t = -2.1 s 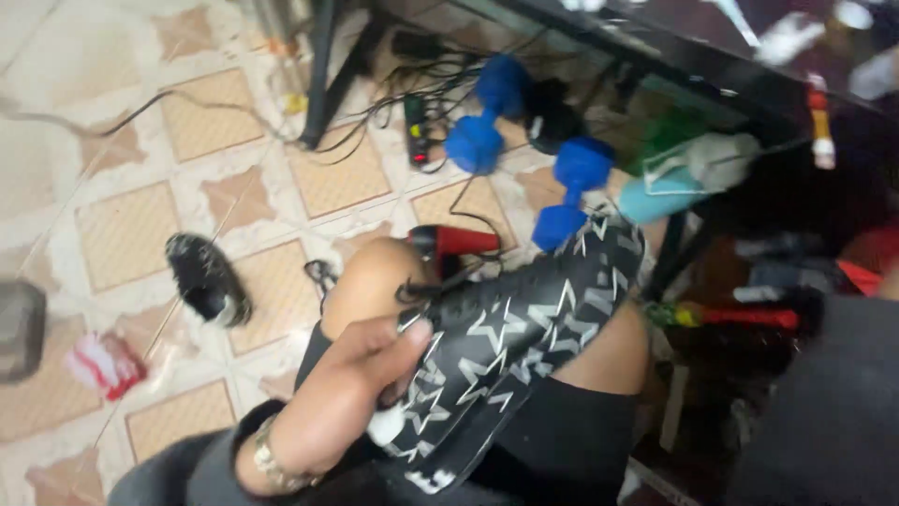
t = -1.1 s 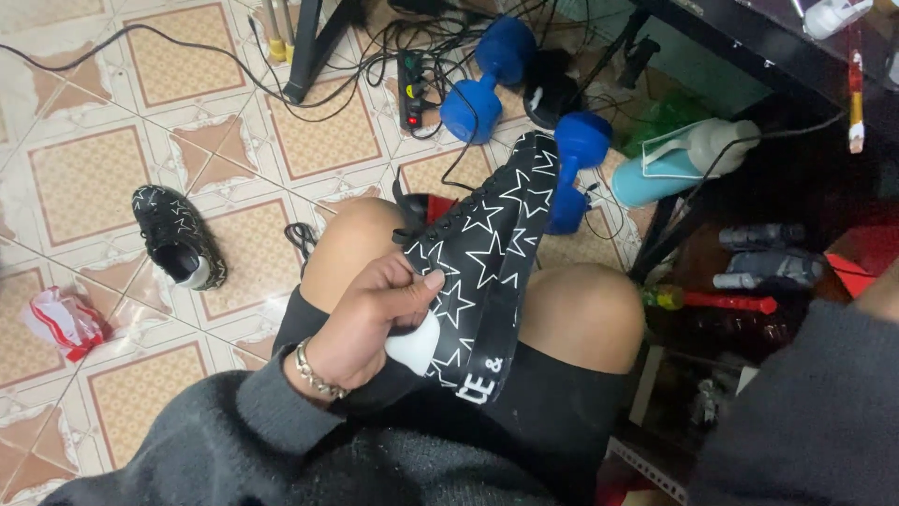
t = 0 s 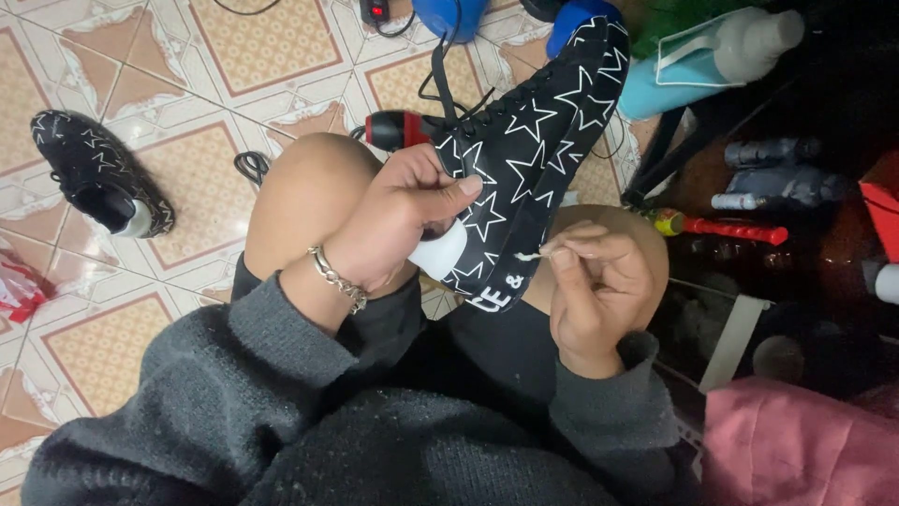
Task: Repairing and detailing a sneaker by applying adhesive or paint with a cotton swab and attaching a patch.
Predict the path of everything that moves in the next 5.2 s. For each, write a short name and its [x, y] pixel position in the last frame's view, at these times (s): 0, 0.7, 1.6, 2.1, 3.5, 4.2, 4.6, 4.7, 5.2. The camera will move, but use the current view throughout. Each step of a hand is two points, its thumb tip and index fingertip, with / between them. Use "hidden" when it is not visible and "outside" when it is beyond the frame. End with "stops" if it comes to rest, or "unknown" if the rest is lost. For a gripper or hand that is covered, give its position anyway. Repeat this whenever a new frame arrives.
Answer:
thin cotton swab stick: [535, 254] [521, 268] [518, 272] [513, 275] [548, 231] [539, 234] [542, 229] [524, 255] [537, 240]
left hand: [472, 182]/[465, 193] [475, 180]/[465, 194] [478, 183]/[464, 199] [479, 180]/[466, 197] [477, 189]/[467, 199] [476, 195]/[467, 206] [478, 197]/[471, 206] [476, 197]/[470, 207] [476, 204]/[469, 212]
right hand: [557, 246]/[568, 250] [542, 252]/[556, 255] [532, 258]/[547, 265] [526, 261]/[541, 268] [570, 234]/[580, 240] [551, 230]/[561, 236] [560, 229]/[562, 240] [548, 243]/[552, 254] [555, 234]/[558, 251]

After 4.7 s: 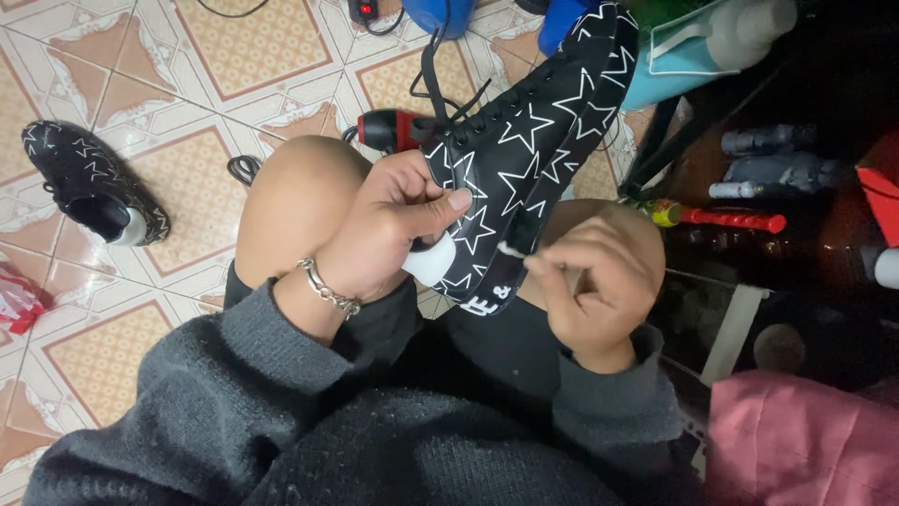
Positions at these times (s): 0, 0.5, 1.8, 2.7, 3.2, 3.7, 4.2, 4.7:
thin cotton swab stick: [514, 253] [526, 237] [536, 234] [515, 244] [531, 224] [543, 216] stops
right hand: [537, 240]/[542, 251] [544, 232]/[547, 248] [557, 232]/[553, 256] [533, 238]/[537, 253] [544, 231]/[543, 249] [556, 222]/[554, 243] [555, 216]/[554, 233] [554, 216]/[553, 233]

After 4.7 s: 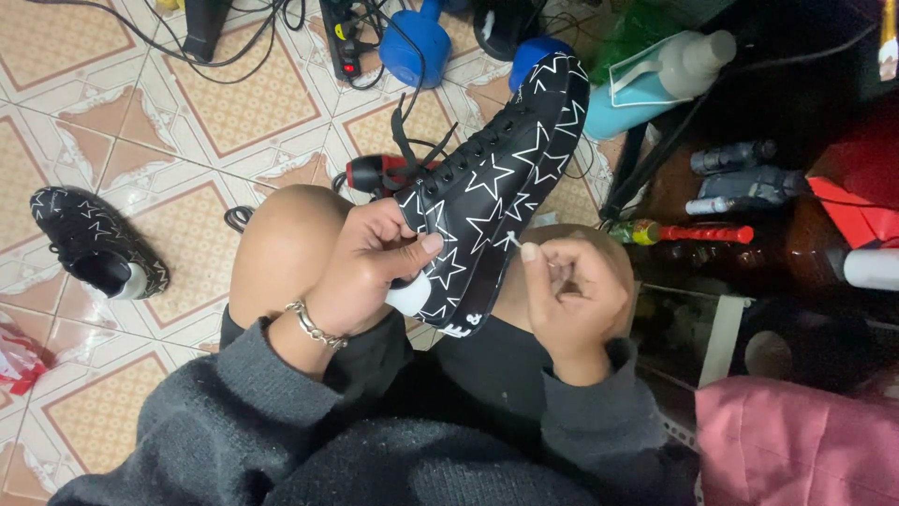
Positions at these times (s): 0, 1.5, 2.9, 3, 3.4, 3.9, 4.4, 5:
black sneaker with white stars: [486, 198] [479, 266] [471, 505] stops
thin cotton swab stick: [514, 240] [616, 270] [479, 447] [478, 441] [485, 445] [468, 419] [474, 436] [469, 408]
left hand: [440, 240]/[438, 247] [427, 284]/[394, 296] [479, 486]/[475, 472] [480, 501]/[481, 474] [460, 489]/[479, 472] [440, 422]/[453, 415] [458, 445]/[468, 430] [455, 413]/[458, 399]
right hand: [525, 244]/[526, 259] [634, 277]/[611, 297] [503, 409]/[505, 431] [508, 405]/[507, 427] [513, 403]/[508, 428] [473, 415]/[486, 405] [491, 437]/[477, 443] [476, 408]/[480, 407]

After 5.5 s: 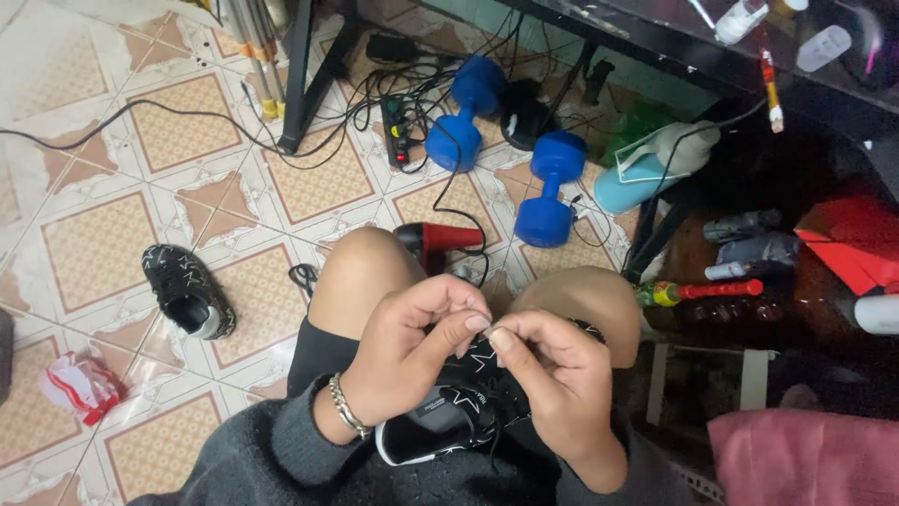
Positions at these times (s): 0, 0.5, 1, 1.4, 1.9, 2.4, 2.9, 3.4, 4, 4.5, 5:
thin cotton swab stick: [489, 329] [497, 319] [494, 315] [518, 300] [561, 280] [566, 274] [574, 281] [540, 326] [538, 354] [530, 358] [525, 357]
small white cotton tuft: hidden hidden outside outside [572, 76] [569, 162] [567, 243] [536, 315] hidden hidden hidden
left hand: [482, 315]/[484, 325] [487, 317]/[493, 304] [458, 316]/[485, 295] [445, 261]/[466, 248] outside outside [559, 240]/[564, 249] [532, 308]/[529, 317] [535, 343]/[532, 349] [530, 356]/[526, 360] [525, 344]/[520, 359]
right hand: [499, 334]/[492, 347] [509, 327]/[503, 344] [507, 314]/[511, 338] [538, 309]/[530, 326] [572, 293]/[560, 305] [575, 286]/[564, 299] [589, 301]/[590, 290] [549, 337]/[548, 327] [534, 359]/[526, 369] [524, 360]/[518, 372] [520, 364]/[516, 374]

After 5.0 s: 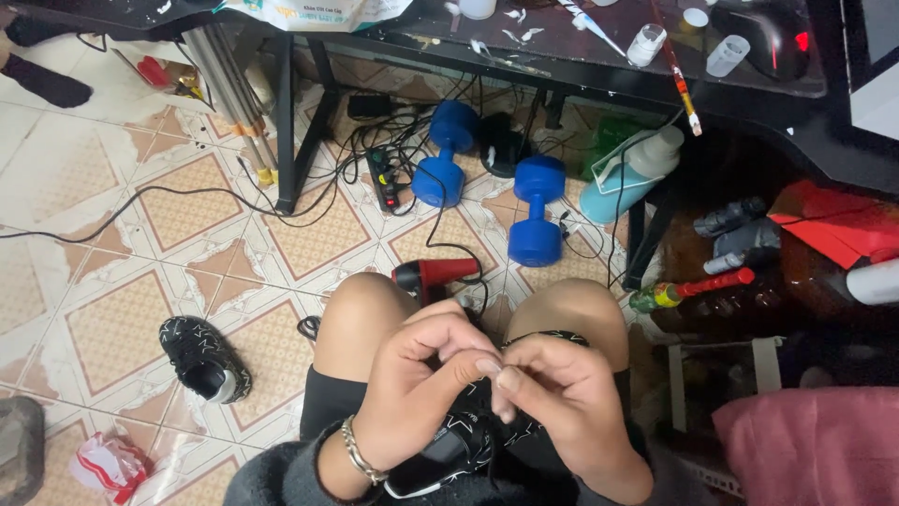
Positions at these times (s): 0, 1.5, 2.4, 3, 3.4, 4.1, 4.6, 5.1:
left hand: [496, 353]/[495, 367] [462, 354]/[467, 367] [478, 349]/[481, 353] [483, 350]/[491, 342] [480, 353]/[500, 351] [482, 355]/[496, 353] [488, 364]/[499, 368] [481, 345]/[491, 351]
right hand: [499, 374]/[498, 384] [502, 363]/[503, 372] [506, 361]/[507, 363] [510, 361]/[513, 366] [511, 359]/[516, 358] [502, 371]/[504, 363] [504, 373]/[506, 380] [501, 356]/[504, 354]

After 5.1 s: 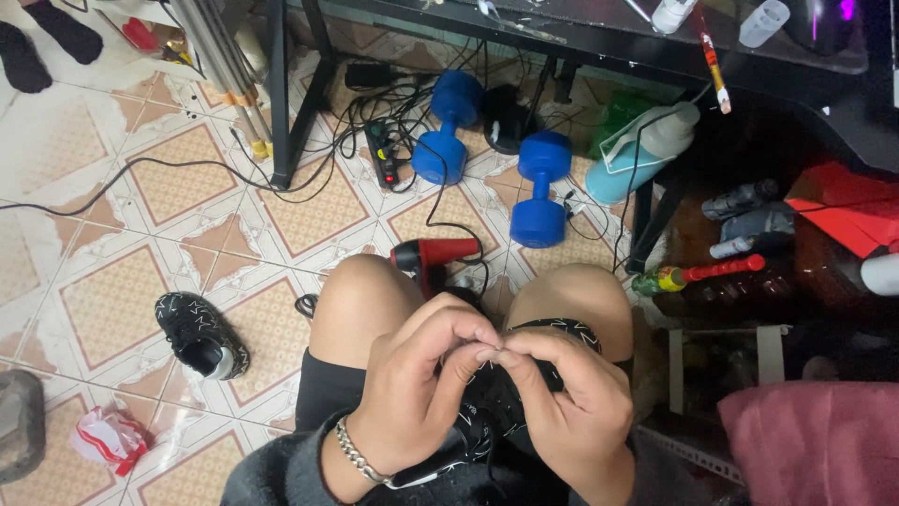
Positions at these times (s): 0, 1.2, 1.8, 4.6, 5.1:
black sneaker with white stars: [486, 408] [486, 408] [486, 408] hidden [475, 260]
thin cotton swab stick: [499, 350] [502, 353] [500, 341] [775, 2] [771, 0]
left hand: [484, 339]/[494, 344] [486, 343]/[498, 348] [476, 334]/[483, 321] unknown
right hand: [505, 348]/[508, 346] [507, 354]/[492, 364] [509, 352]/[504, 350] outside [778, 2]/outside

